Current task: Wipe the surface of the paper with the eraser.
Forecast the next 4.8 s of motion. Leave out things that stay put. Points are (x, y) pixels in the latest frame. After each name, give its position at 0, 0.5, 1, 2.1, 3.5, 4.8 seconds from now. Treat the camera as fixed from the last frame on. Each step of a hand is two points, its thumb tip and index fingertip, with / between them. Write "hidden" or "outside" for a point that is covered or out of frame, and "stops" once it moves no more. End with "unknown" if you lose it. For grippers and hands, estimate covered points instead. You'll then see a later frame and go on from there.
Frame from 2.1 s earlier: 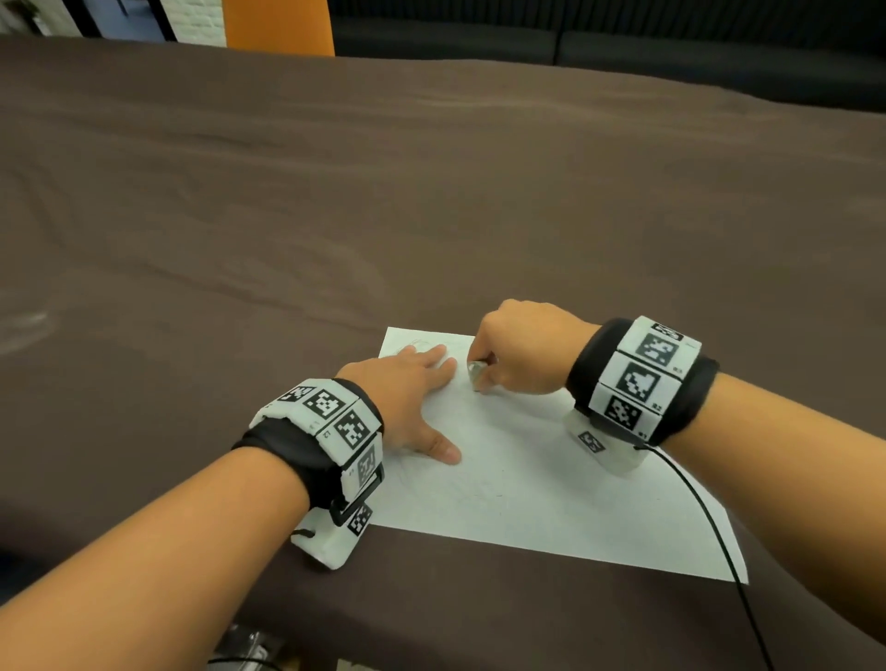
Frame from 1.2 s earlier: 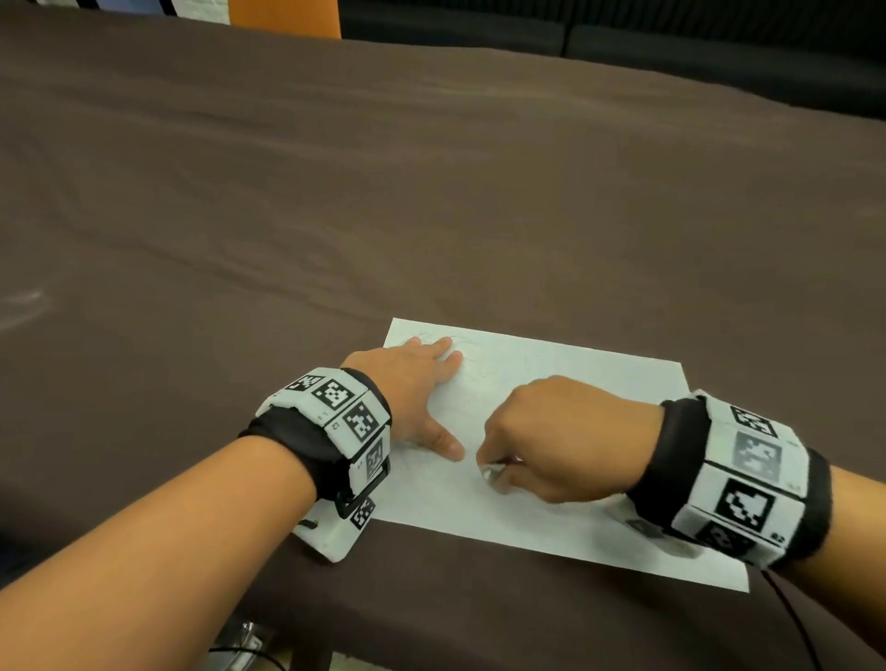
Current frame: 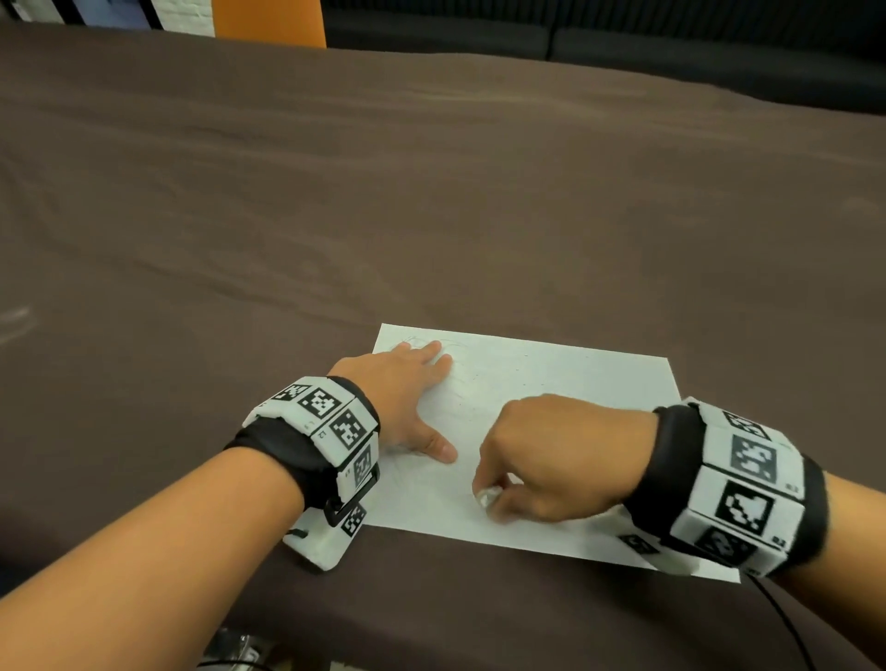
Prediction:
small white eraser: (487, 497) (493, 508) (482, 468) (460, 431) (444, 480) (476, 422)
left hand: (458, 454)/(453, 351) (457, 456)/(452, 354) (459, 455)/(452, 352) (442, 467)/(446, 373) (439, 452)/(453, 370) (442, 453)/(449, 368)
right hand: (488, 501)/(499, 507) (492, 509)/(499, 514) (485, 471)/(505, 475) (462, 446)/(471, 445) (441, 488)/(458, 491) (478, 428)/(490, 436)

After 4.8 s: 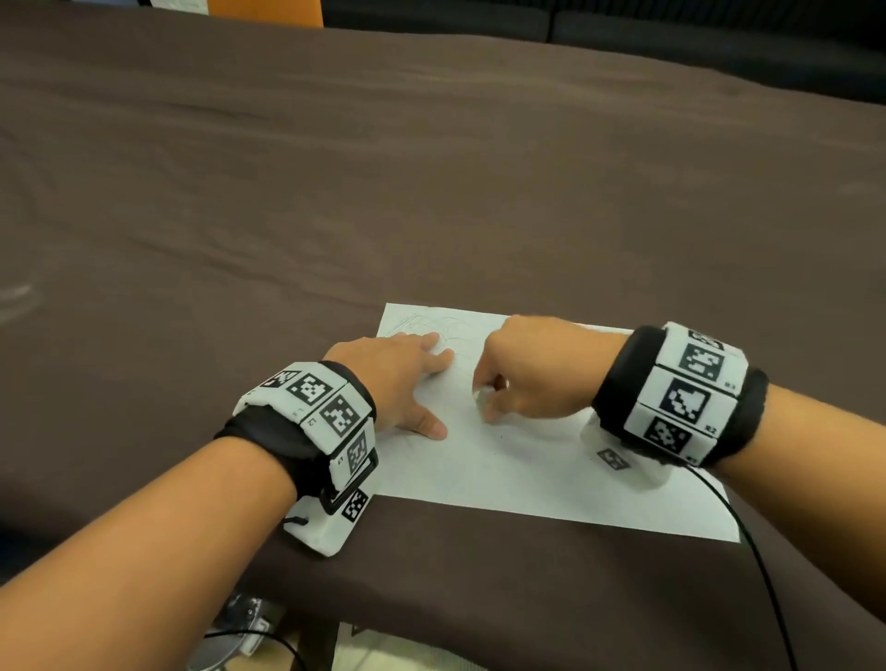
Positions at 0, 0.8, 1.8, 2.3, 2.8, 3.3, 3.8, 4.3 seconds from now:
small white eraser: (483, 397) (511, 463) (511, 399) (474, 294) (470, 300) (471, 301) (472, 358) (475, 386)
left hand: (449, 428)/(456, 346) (455, 431)/(458, 347) (448, 406)/(452, 328) (454, 413)/(449, 332) (456, 413)/(450, 332) stops
right hand: (486, 403)/(497, 411) (511, 471)/(511, 471) (508, 417)/(511, 409) (472, 306)/(475, 310) (468, 309)/(469, 313) (467, 316)/(471, 316) (474, 375)/(489, 369) (473, 401)/(487, 393)

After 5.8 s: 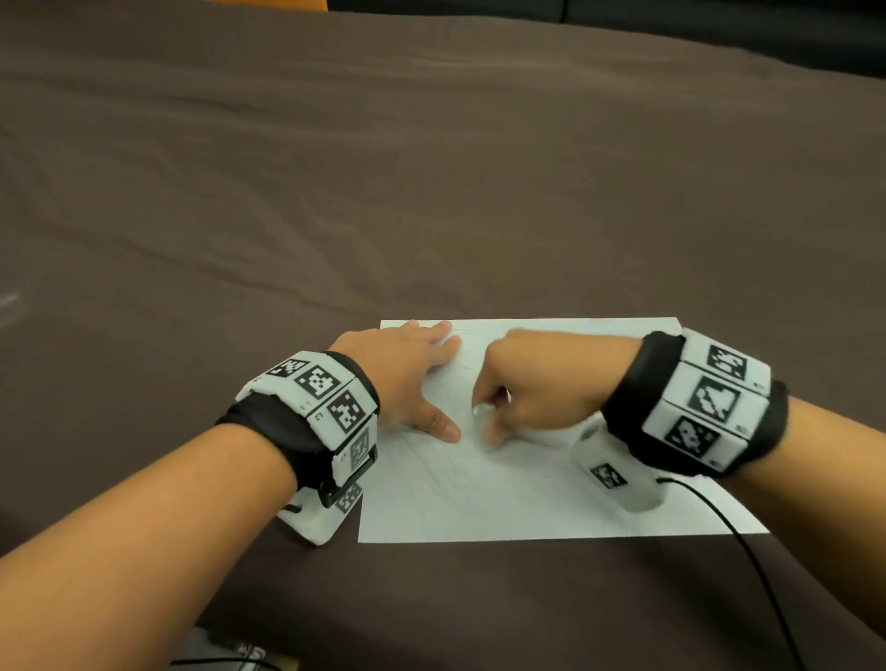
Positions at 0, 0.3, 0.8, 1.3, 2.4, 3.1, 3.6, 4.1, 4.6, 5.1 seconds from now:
small white eraser: (483, 416) (478, 363) (487, 388) (490, 421) (494, 428) (471, 329) (464, 313) (457, 318) (458, 306) (465, 315)
left hand: (463, 434)/(463, 334) (462, 433)/(462, 335) (462, 432)/(460, 332) (463, 434)/(461, 334) (460, 436)/(445, 326) stops
right hand: (481, 435)/(487, 428) (478, 383)/(485, 381) (483, 409)/(501, 405) (485, 448)/(500, 441) (491, 451)/(503, 445) (471, 338)/(475, 345) (461, 322)/(464, 326) (457, 325)/(459, 333) (458, 314)/(459, 322) (462, 331)/(465, 335)

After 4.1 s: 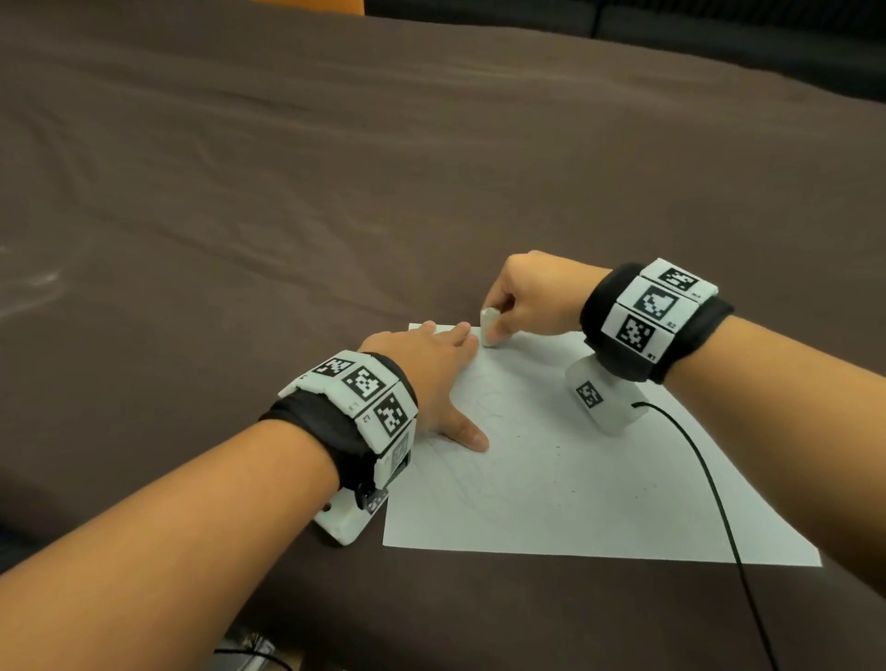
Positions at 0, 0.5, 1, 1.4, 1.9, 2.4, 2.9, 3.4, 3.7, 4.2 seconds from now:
small white eraser: (489, 325) (490, 313) (497, 323) (502, 406) (502, 348) (505, 327) (501, 349) (508, 446) (500, 400) (503, 418)
right hand: (488, 332)/(490, 340) (489, 321)/(490, 329) (494, 339)/(496, 342) (500, 420)/(512, 419) (500, 356)/(500, 360) (502, 336)/(505, 345) (496, 374)/(505, 373) (502, 464)/(512, 457) (498, 414)/(514, 416) (497, 434)/(536, 435)

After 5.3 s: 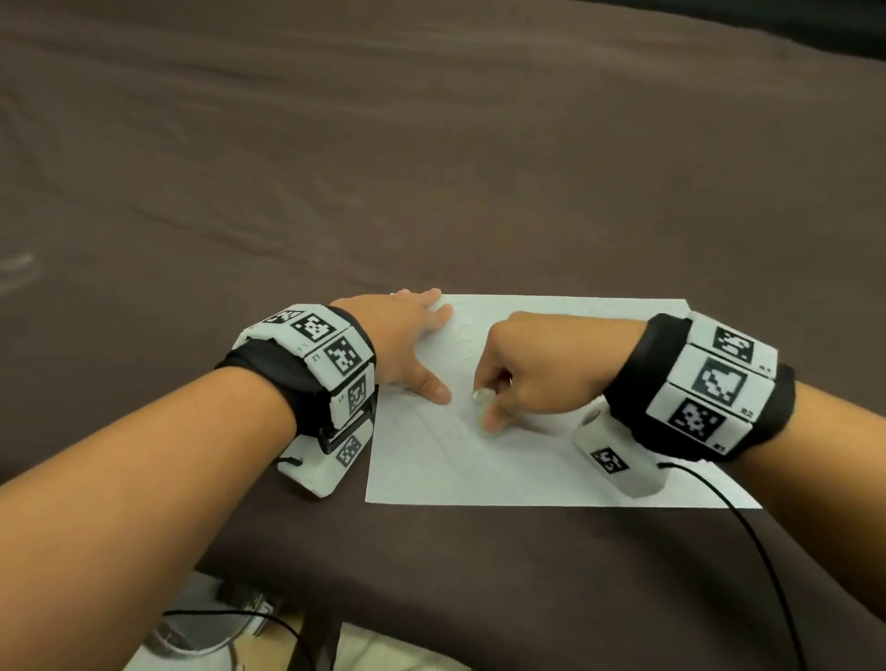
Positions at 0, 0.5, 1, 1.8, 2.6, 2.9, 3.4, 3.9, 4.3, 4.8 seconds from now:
small white eraser: (483, 403) (488, 320) (473, 312) (463, 279) (465, 301) (453, 278) (454, 305) (458, 291) (459, 326) (464, 337)
right hand: (476, 423)/(503, 412) (482, 341)/(495, 339) (468, 323)/(473, 324) (459, 291)/(462, 298) (462, 311)/(465, 313) (458, 282)/(454, 295) (455, 309)/(455, 314) (457, 300)/(459, 308) (461, 335)/(466, 336) (465, 348)/(472, 349)

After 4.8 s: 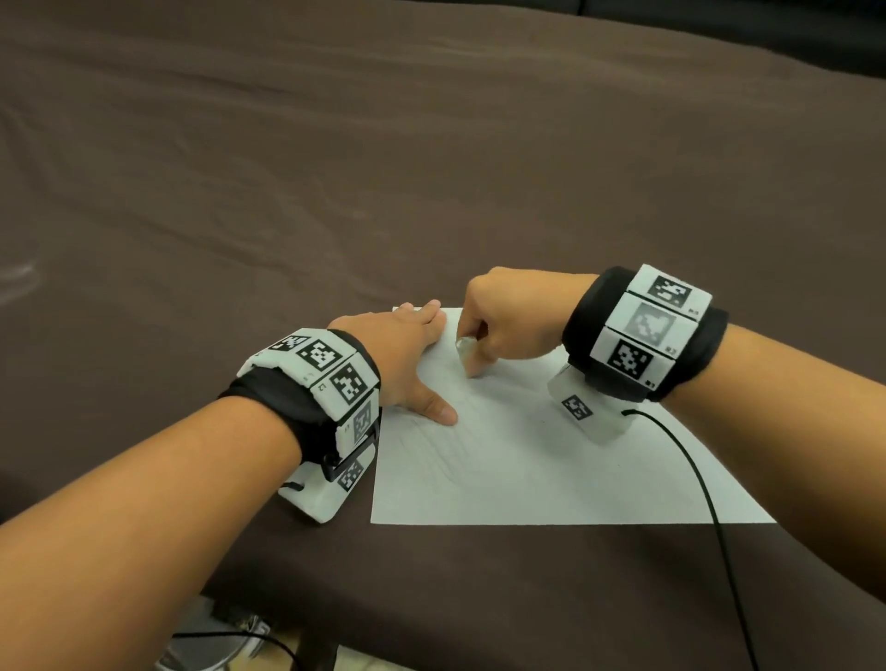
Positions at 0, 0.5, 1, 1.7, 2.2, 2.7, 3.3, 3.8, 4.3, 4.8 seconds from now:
small white eraser: (467, 351) (478, 367) (470, 364) (472, 391) (470, 420) (477, 411) (466, 473) (482, 449) (494, 378) (492, 408)
right hand: (468, 363)/(474, 364) (480, 372)/(483, 382) (474, 365)/(479, 377) (476, 400)/(487, 406) (473, 421)/(499, 428) (478, 406)/(506, 417) (472, 464)/(508, 471) (482, 450)/(506, 454) (495, 387)/(505, 397) (485, 428)/(505, 425)

